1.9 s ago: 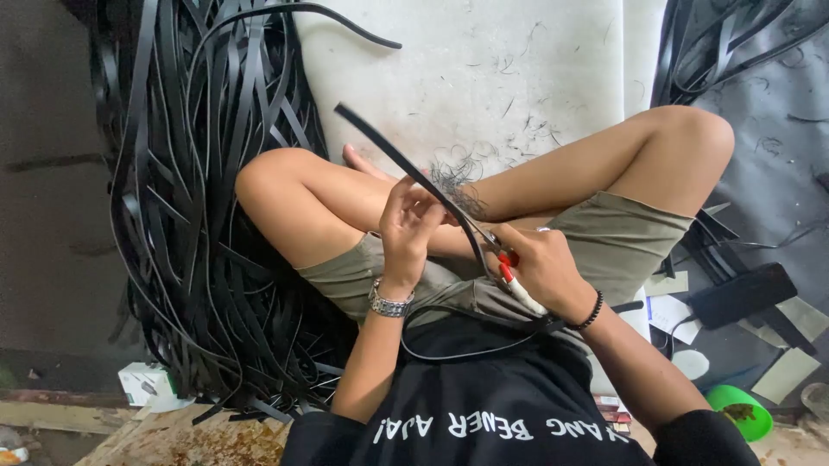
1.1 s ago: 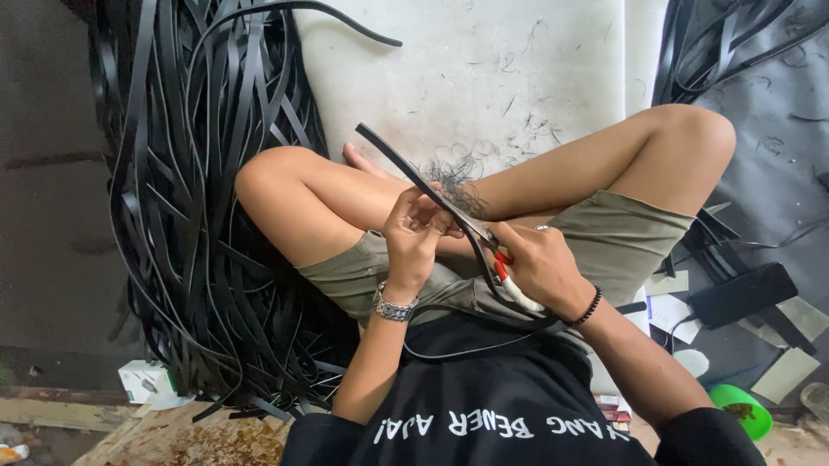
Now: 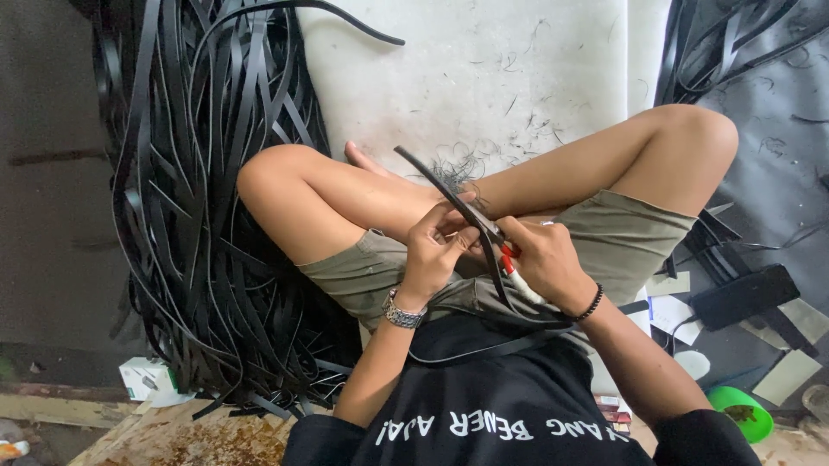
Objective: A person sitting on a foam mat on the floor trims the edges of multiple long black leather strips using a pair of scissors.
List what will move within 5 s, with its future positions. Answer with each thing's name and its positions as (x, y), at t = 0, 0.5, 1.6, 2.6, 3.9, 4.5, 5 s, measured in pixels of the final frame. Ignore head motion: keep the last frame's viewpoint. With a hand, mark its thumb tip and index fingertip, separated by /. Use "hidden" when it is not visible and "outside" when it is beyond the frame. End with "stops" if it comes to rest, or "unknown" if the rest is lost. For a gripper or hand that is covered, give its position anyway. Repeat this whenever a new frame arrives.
red and white handled scissors: (505, 251) (508, 253) (503, 251) (500, 253) (516, 216) (551, 211) (551, 211)
long black leather strip: (516, 312) (521, 322) (537, 343) (543, 358) (549, 355) (482, 234) (444, 210)
left hand: (479, 227)/(472, 192) (441, 199)/(433, 172) (462, 220)/(453, 184) (452, 211)/(435, 170) (452, 215)/(440, 172) (281, 169)/(267, 163) (144, 324)/(131, 331)
right hand: (495, 251)/(511, 245) (488, 253)/(499, 262) (496, 251)/(510, 248) (497, 253)/(495, 239) (520, 224)/(531, 202) (528, 263)/(520, 263) (534, 202)/(520, 181)

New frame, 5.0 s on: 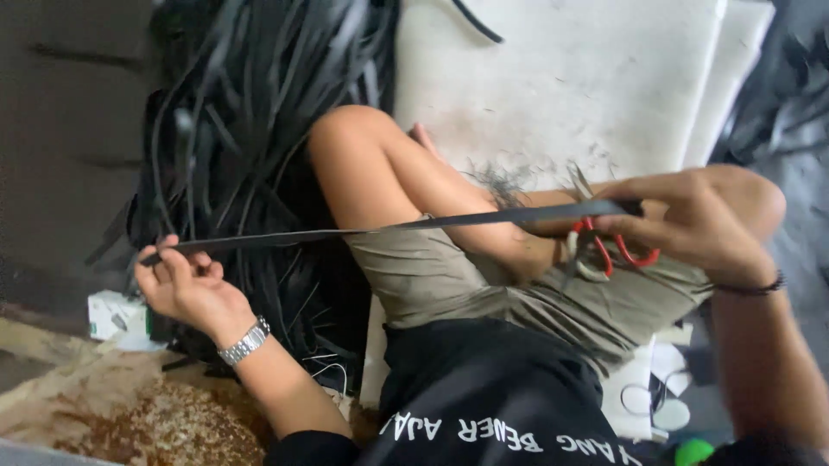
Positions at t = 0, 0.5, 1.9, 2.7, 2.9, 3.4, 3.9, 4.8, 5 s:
long black leather strip: (518, 215) (219, 191) hidden hidden hidden hidden hidden hidden hidden
long black leather strip: hidden hidden (787, 150) (707, 203) (619, 188) (498, 242) (530, 210) (562, 47) (578, 43)
left hand: (165, 245)/(147, 249) (128, 379)/(112, 390) (745, 244)/(774, 213) (724, 99)/(732, 99) (620, 68)/(630, 63) (460, 194)/(440, 166) (496, 209)/(532, 212) (560, 107)/(546, 113) (571, 83)/(561, 84)

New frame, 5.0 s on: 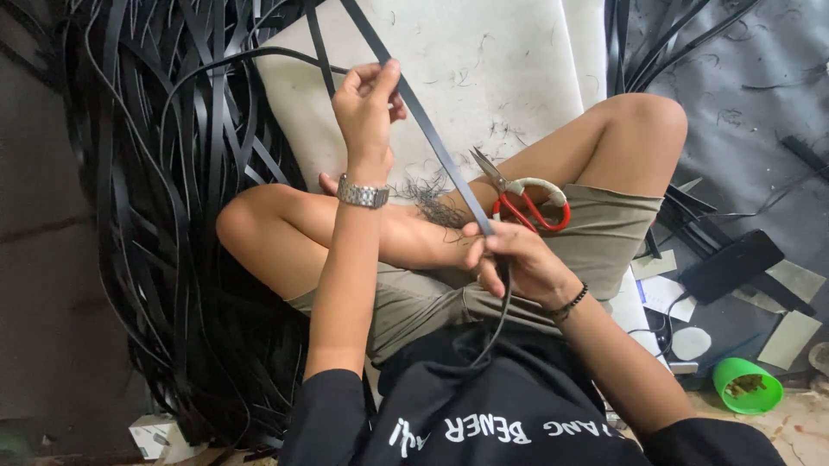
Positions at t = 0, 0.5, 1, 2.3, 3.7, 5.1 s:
red and white handled scissors: (510, 193) (510, 193) (510, 193) (476, 241) (471, 281) (476, 276)
long black leather strip: (369, 36) (372, 41) (388, 62) (340, 81) (340, 98) (345, 104)
left hand: (391, 68)/(388, 71) (343, 54)/(346, 45) (425, 206)/(428, 197) (414, 235)/(373, 186) (401, 241)/(340, 203) (411, 237)/(389, 193)
right hand: (494, 240)/(469, 234) (497, 245)/(471, 248) (448, 244)/(452, 262) (440, 252)/(446, 232) (440, 280)/(446, 255) (448, 273)/(460, 272)

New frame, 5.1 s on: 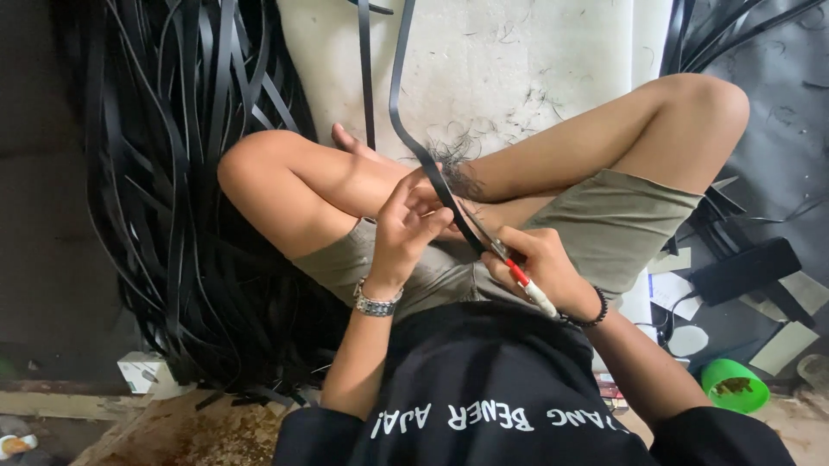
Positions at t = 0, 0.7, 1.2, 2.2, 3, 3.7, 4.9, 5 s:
long black leather strip: (399, 52) (387, 58) (398, 59) (405, 65) (382, 71) (410, 79) (388, 83) (393, 83)
left hand: (451, 215)/(432, 162) (449, 219)/(414, 165) (456, 224)/(424, 172) (451, 216)/(432, 167) (451, 219)/(417, 173) (471, 234)/(443, 184) (448, 216)/(418, 168) (451, 218)/(421, 170)
right hand: (488, 259)/(501, 259) (490, 269)/(492, 247) (493, 266)/(506, 257) (493, 254)/(508, 263) (497, 261)/(514, 260) (493, 255)/(508, 254) (485, 261)/(495, 242) (490, 260)/(499, 246)

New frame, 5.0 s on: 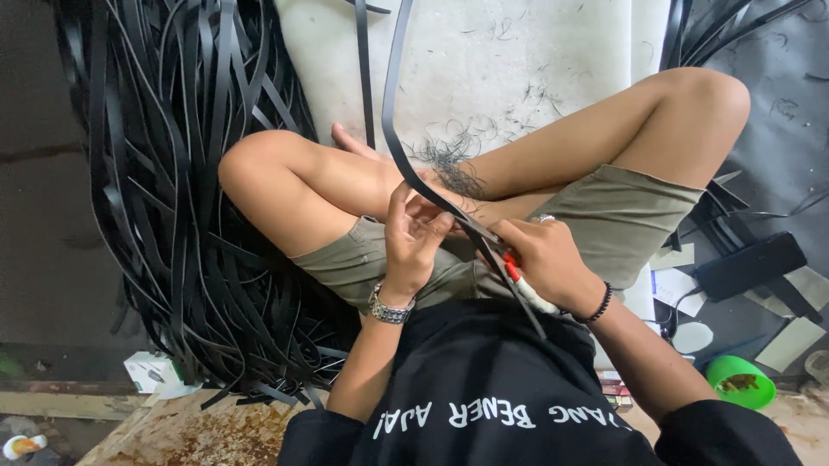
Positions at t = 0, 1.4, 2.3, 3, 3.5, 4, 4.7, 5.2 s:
long black leather strip: (390, 84) (408, 92) (393, 95) (400, 98) (417, 98) (436, 101) (412, 106) (425, 110)
left hand: (450, 217)/(420, 170) (444, 207)/(430, 166) (448, 211)/(425, 177) (454, 218)/(423, 177) (461, 225)/(434, 183) (441, 200)/(435, 168) (457, 209)/(435, 182) (468, 219)/(448, 190)
right hand: (490, 259)/(498, 245) (495, 263)/(503, 265) (496, 259)/(513, 255) (501, 257)/(514, 257) (503, 255)/(518, 255) (495, 262)/(523, 265) (501, 259)/(517, 256) (499, 253)/(521, 253)

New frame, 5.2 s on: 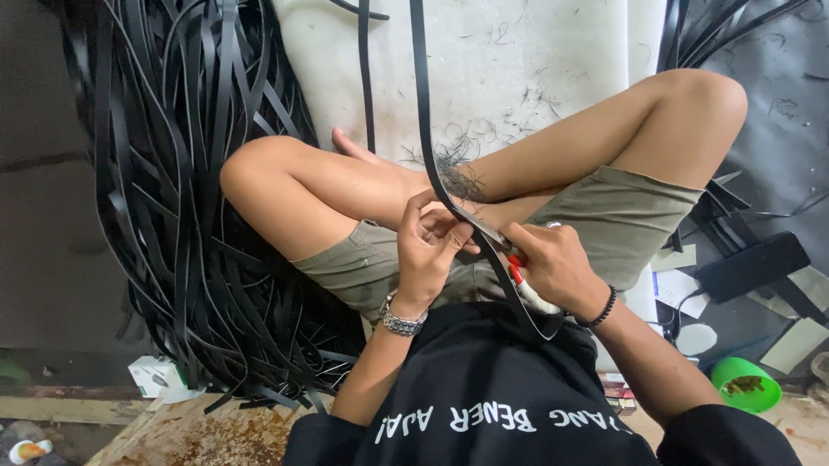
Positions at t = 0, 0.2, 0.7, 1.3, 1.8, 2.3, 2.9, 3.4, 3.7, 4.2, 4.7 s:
red and white handled scissors: (510, 256) (512, 259) (508, 259) (509, 256) (507, 257) (517, 248) (533, 258) (518, 255) (516, 246) (522, 251) (512, 252)
long black leather strip: (424, 116) (429, 117) (403, 121) (423, 125) (425, 129) (426, 128) (417, 124) (417, 118) (425, 116) (438, 128) (424, 136)
left hand: (468, 224)/(447, 196) (454, 219)/(445, 191) (451, 211)/(440, 191) (459, 222)/(446, 192) (470, 231)/(456, 195) (465, 228)/(450, 191) (454, 208)/(446, 181) (457, 204)/(441, 167) (469, 210)/(452, 172) (474, 209)/(453, 169) (467, 216)/(448, 177)
right hand: (499, 258)/(521, 257) (499, 261)/(522, 262) (496, 260)/(516, 260) (495, 257)/(518, 257) (495, 256)/(515, 258) (501, 253)/(521, 253) (508, 257)/(524, 278) (506, 259)/(506, 238) (503, 248)/(509, 237) (515, 250)/(521, 239) (502, 255)/(519, 251)

